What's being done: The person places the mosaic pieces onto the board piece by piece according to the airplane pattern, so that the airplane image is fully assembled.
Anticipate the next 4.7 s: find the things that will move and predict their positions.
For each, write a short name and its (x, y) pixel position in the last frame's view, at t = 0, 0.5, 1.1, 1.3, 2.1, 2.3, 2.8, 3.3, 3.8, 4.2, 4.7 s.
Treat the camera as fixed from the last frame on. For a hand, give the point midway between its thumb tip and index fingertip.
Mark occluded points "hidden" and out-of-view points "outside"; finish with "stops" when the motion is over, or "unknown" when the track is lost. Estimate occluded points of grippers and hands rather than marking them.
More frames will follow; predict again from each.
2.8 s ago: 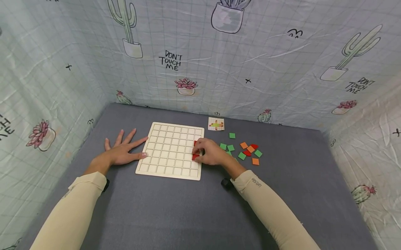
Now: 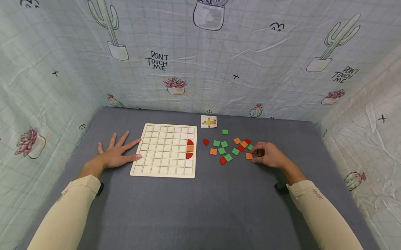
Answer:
orange square tile: (249, 156) (248, 157) (245, 157) (243, 157) (236, 157) (233, 156) (227, 154) (221, 152) (216, 151) (210, 150) (204, 150)
right hand: (250, 158) (250, 159) (246, 159) (245, 159) (238, 159) (234, 158) (227, 156) (223, 155) (217, 153) (212, 153) (205, 152)

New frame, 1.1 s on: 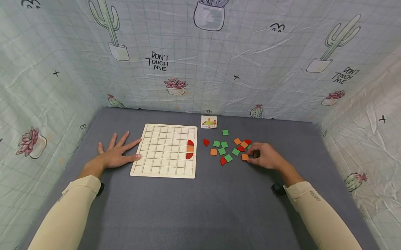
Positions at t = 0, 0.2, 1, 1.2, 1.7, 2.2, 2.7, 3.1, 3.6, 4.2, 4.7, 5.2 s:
orange square tile: (245, 158) (243, 158) (236, 157) (233, 156) (227, 154) (221, 152) (216, 151) (210, 150) (204, 150) (200, 150) (195, 150) (192, 148)
right hand: (246, 160) (245, 159) (238, 159) (235, 158) (227, 157) (223, 155) (217, 153) (212, 153) (206, 153) (200, 152) (196, 152) (192, 150)

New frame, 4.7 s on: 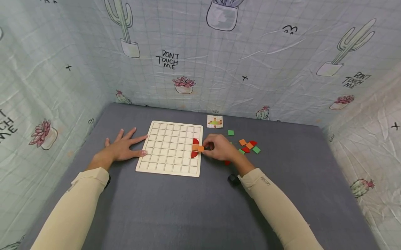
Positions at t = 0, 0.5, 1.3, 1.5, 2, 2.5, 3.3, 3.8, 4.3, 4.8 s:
orange square tile: (200, 149) (198, 147) (191, 147) stops
right hand: (201, 151) (198, 149) (192, 149) (190, 149) (189, 148) (188, 148) (188, 148) (197, 143) (213, 146) (219, 153)

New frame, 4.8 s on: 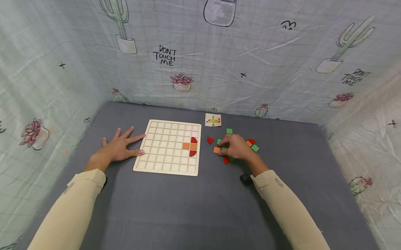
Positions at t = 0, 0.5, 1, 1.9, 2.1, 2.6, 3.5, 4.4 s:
orange square tile: (217, 150) (216, 151) (215, 151) (210, 150) (208, 150) (202, 150) (194, 152) (187, 153)
right hand: (217, 152) (216, 153) (216, 153) (211, 152) (208, 152) (203, 152) (193, 153) (188, 154)

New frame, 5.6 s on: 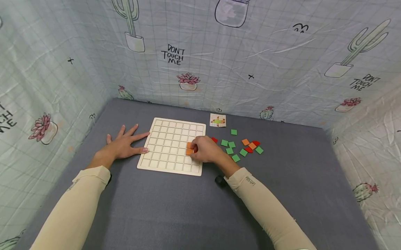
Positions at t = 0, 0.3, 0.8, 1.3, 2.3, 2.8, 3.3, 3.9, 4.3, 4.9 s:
green square tile: (224, 143) (224, 143) (224, 143) (224, 143) (224, 143) (224, 143) (224, 143) (224, 143) (223, 143) (204, 147)
right hand: (190, 153) (190, 154) (190, 154) (195, 150) (217, 144) (222, 143) (227, 144) (224, 145) (223, 145) (205, 149)

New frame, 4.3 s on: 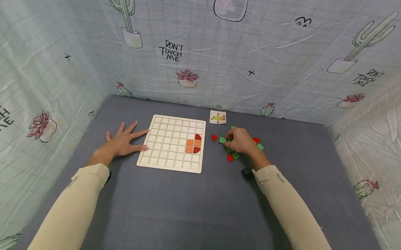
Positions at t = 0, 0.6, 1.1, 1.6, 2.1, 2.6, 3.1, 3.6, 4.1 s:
green square tile: (222, 140) (204, 145) (193, 146) (190, 147) (190, 147) (187, 145) (185, 144) stops
right hand: (223, 143) (205, 147) (194, 148) (191, 149) (191, 148) (188, 147) (186, 145) stops

